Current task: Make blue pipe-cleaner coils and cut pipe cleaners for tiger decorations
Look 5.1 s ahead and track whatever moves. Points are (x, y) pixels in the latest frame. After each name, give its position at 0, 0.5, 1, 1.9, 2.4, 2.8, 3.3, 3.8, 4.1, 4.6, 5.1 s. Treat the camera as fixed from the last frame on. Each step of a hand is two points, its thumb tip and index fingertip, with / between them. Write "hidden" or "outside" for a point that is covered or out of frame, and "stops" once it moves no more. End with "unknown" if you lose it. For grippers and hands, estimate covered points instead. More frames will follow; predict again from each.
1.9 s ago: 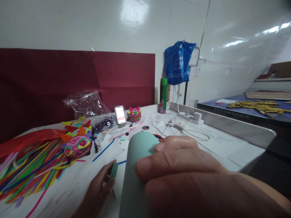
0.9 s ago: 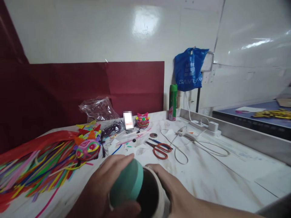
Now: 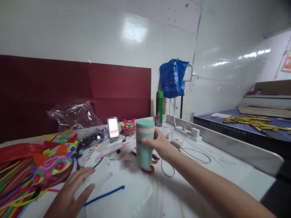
mint green tumbler: (145, 148) (151, 123) stops
round teal tumbler lid: (145, 123) (151, 112) (151, 113) stops
blue pipe cleaner with coiled tip: (104, 196) (104, 196) (104, 196) (98, 178) (103, 207) (113, 188) (115, 195) (114, 194) (103, 205) (115, 191) (109, 203)
right hand: (143, 140)/(145, 130) (152, 115)/(153, 114) unknown

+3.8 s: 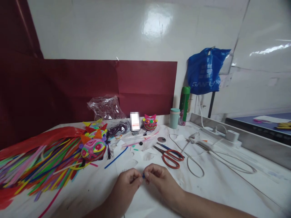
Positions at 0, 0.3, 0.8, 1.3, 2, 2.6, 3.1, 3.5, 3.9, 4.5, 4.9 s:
blue pipe cleaner with coiled tip: (143, 176) (134, 182) (144, 174) (140, 183) (137, 186) (137, 184) (140, 183) (139, 181) (138, 181) (138, 181) (142, 180)
left hand: (142, 178)/(141, 183) (141, 181)/(141, 187) (143, 178)/(142, 182) (141, 182)/(141, 188) (139, 183)/(141, 189) (138, 182)/(140, 188) (139, 183)/(141, 192) (140, 179)/(142, 187) stops
right hand: (143, 173)/(145, 178) (146, 181)/(145, 187) (144, 176)/(145, 176) (150, 183)/(146, 188) (149, 182)/(146, 186) (146, 182)/(146, 184) (149, 186)/(146, 189) (147, 179)/(147, 183) (147, 179)/(147, 183) stops

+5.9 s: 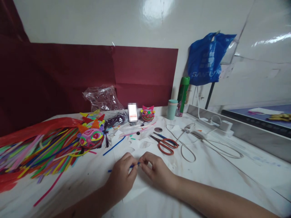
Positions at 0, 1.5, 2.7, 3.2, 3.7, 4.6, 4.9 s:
right hand: (143, 165)/(141, 167) (143, 162)/(141, 165) (142, 164)/(141, 167) (143, 168)/(142, 172) (140, 159)/(142, 163) (139, 163)/(142, 166) (143, 165)/(143, 168)

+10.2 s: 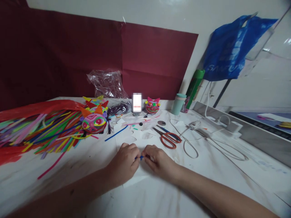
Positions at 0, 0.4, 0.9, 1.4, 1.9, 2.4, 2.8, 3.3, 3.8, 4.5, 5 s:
blue pipe cleaner with coiled tip: (141, 157) (141, 151) (139, 155) (140, 152) (139, 151) (141, 154) (140, 150) (142, 151) (141, 157) (141, 156) (142, 151)
left hand: (137, 156)/(139, 162) (137, 154)/(138, 158) (137, 157)/(138, 162) (139, 154)/(138, 158) (137, 153)/(138, 157) (138, 155)/(138, 159) (138, 151)/(138, 155) (139, 152)/(140, 156) (138, 156)/(139, 162) (138, 157)/(138, 161) (139, 154)/(139, 158)
right hand: (145, 157)/(144, 161) (142, 152)/(144, 156) (142, 156)/(144, 159) (142, 153)/(144, 157) (142, 153)/(142, 156) (145, 155)/(144, 158) (142, 151)/(142, 155) (145, 150)/(146, 154) (146, 157)/(144, 160) (146, 158)/(145, 162) (144, 151)/(145, 156)

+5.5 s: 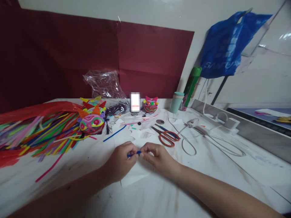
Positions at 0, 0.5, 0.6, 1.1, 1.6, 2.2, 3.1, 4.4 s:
blue pipe cleaner with coiled tip: (138, 153) (139, 151) (139, 154) (139, 151) (139, 155) (140, 148) (141, 147) (140, 150)
left hand: (135, 155)/(135, 160) (136, 153)/(136, 155) (136, 154)/(137, 159) (137, 152)/(137, 155) (136, 155)/(136, 158) (140, 152)/(141, 150) (138, 150)/(139, 150) (138, 152)/(137, 157)
right hand: (141, 155)/(141, 158) (142, 150)/(143, 155) (143, 154)/(142, 158) (140, 151)/(142, 155) (142, 155)/(142, 159) (142, 148)/(144, 153) (142, 148)/(144, 154) (142, 152)/(143, 157)

